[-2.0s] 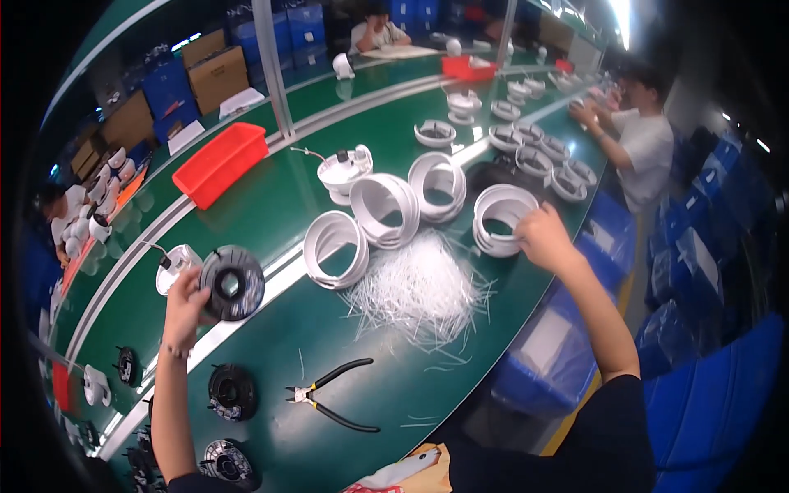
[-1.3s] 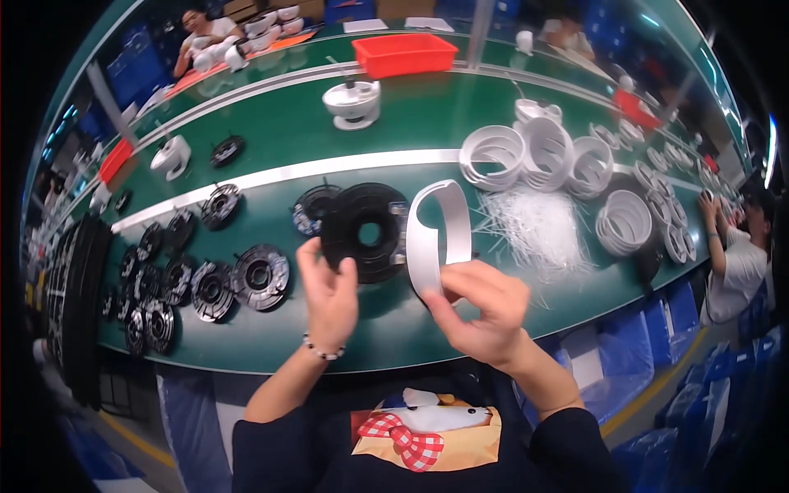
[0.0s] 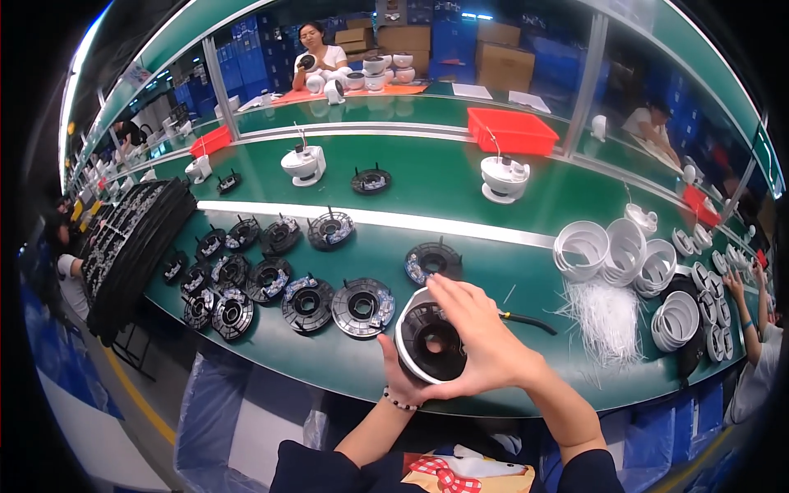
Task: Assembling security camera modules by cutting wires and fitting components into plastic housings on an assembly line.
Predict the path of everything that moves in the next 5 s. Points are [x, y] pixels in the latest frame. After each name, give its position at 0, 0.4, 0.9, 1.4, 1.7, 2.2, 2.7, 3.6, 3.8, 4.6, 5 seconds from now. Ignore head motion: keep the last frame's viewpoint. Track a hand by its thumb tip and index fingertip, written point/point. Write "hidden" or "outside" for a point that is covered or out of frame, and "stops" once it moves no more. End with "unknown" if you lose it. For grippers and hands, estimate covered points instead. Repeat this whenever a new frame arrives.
black round camera module with circuit board: [434, 341] [521, 241] [575, 186] [539, 192] [521, 201] [513, 195] [515, 187] [530, 189] stops
white plastic housing ring: [429, 335] [499, 244] [549, 195] [531, 197] [515, 203] [511, 196] [514, 191] [530, 190] stops
black round camera module with circuit board: [371, 181] [371, 181] [371, 181] [371, 181] [371, 181] [371, 181] [371, 181] [446, 190] [448, 177] [451, 186] [453, 183]
white plastic housing ring: [581, 248] [581, 248] [581, 248] [581, 248] [581, 248] [581, 248] [581, 248] [579, 250] [582, 252] [492, 254] [473, 199]
left hand: [376, 335]/[428, 301] [426, 226]/[474, 223] [468, 188]/[507, 187] [438, 210]/[489, 205] [430, 215]/[486, 209] [448, 207]/[484, 205] [482, 175]/[492, 184] [439, 184]/[435, 175] [438, 171]/[435, 168] [438, 188]/[438, 180] [433, 175]/[460, 182]
right hand: [429, 387]/[436, 281] [479, 316]/[503, 194] [500, 255]/[557, 171] [490, 268]/[530, 182] [472, 274]/[515, 192] [462, 267]/[506, 196] [559, 261]/[565, 220] [581, 266]/[573, 256] [588, 275]/[584, 271] [486, 272]/[498, 214] [458, 195]/[494, 189]

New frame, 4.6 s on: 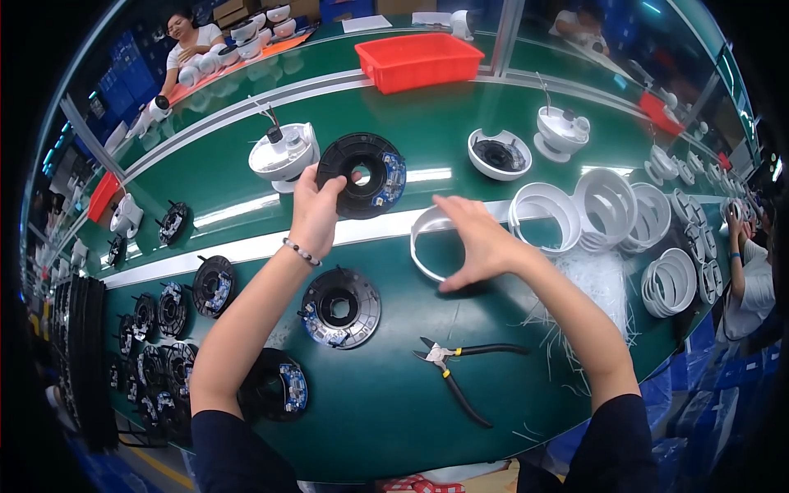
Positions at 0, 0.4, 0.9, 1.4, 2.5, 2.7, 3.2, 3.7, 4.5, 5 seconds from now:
black round camera module with circuit board: [361, 175] [339, 190] [289, 226] [224, 244] [198, 249] [208, 234] [229, 199] [208, 210] stops
white plastic housing ring: [445, 244] [395, 182] [325, 205] [275, 216] [207, 244] [223, 228] [235, 200] [207, 212] stops
cutting pliers with black and yellow handles: [460, 366] [460, 366] [460, 366] [460, 366] [460, 366] [460, 366] [460, 366] [388, 379] [364, 112] [385, 111]
left hand: [344, 175]/[342, 161] [325, 169]/[374, 161] [293, 175]/[342, 168] [274, 183]/[326, 169] [237, 199]/[288, 184] [242, 188]/[280, 179] [235, 176]/[248, 175] [300, 133]/[303, 119] [323, 134]/[321, 133] [332, 122]/[333, 120]
right hand: [444, 283]/[443, 189] [373, 200]/[430, 156] [312, 232]/[391, 156] [317, 275]/[337, 138] [270, 284]/[301, 167] [274, 270]/[314, 174] [359, 438]/[356, 364] [377, 391]/[363, 356] [359, 111]/[353, 106] [379, 104]/[374, 100]

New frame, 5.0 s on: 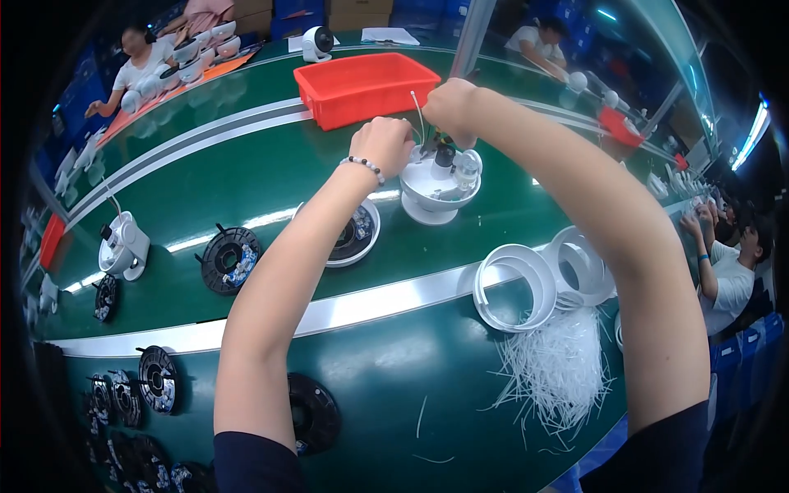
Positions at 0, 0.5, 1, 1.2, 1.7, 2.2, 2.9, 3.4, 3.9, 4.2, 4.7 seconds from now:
black round camera module with circuit board: [231, 259] [231, 259] [231, 259] [231, 259] [250, 255] [202, 330] [150, 371] [141, 419] [118, 433] [123, 440] [113, 453]
white plastic housing ring: [515, 286] [515, 286] [515, 286] [515, 286] [515, 286] [480, 302] [329, 400] [198, 360] [140, 400] [136, 397] [124, 430]
cutting pliers with black and yellow handles: [439, 138] [455, 134] [565, 111] [455, 450] [377, 459] stops
left hand: [406, 144]/[403, 141] [399, 145]/[399, 144] [461, 283]/[484, 266] [359, 231]/[370, 202] [245, 236]/[235, 207] [187, 311]/[199, 286] [153, 353]/[152, 319] [104, 375]/[148, 348] [83, 381]/[112, 361] [80, 390]/[110, 362] [74, 410]/[102, 380]
right hand: [472, 134]/[460, 128] [481, 138]/[465, 124] [579, 194]/[539, 109] [473, 479]/[441, 445] [477, 378]/[475, 340] [505, 360]/[512, 351] [325, 458]/[304, 351] [174, 441]/[202, 320] [150, 475]/[113, 348] [142, 468]/[116, 338] [146, 492]/[85, 385]

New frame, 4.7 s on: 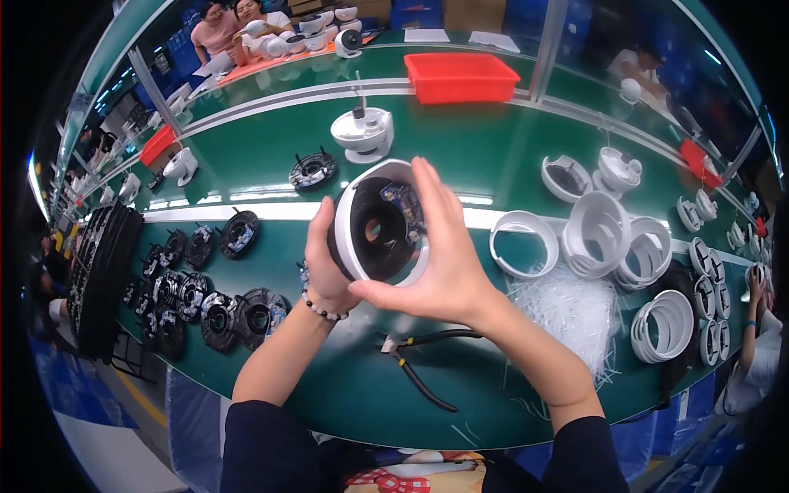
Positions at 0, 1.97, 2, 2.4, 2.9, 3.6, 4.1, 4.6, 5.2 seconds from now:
black round camera module with circuit board: [376, 229] [322, 150] [321, 153] [340, 166] stops
white plastic housing ring: [383, 224] [327, 153] [325, 156] [344, 170] stops
cutting pliers with black and yellow handles: [415, 352] [415, 352] [415, 352] [453, 294] [498, 89] [500, 104] [516, 103] [534, 104] [546, 106]
left hand: [324, 195]/[385, 184] [293, 140]/[304, 145] [294, 142]/[304, 147] [359, 103]/[355, 89] [442, 111]/[440, 111] [461, 101]/[458, 102] [477, 105]/[475, 106] [495, 110]/[494, 110] [513, 116]/[512, 115]
right hand: [367, 283]/[426, 161] [434, 416]/[444, 340] [436, 412]/[447, 337] [490, 325]/[482, 293] [526, 97]/[514, 82] [522, 117]/[514, 100] [539, 117]/[531, 98] [557, 117]/[548, 97] [568, 116]/[557, 97]

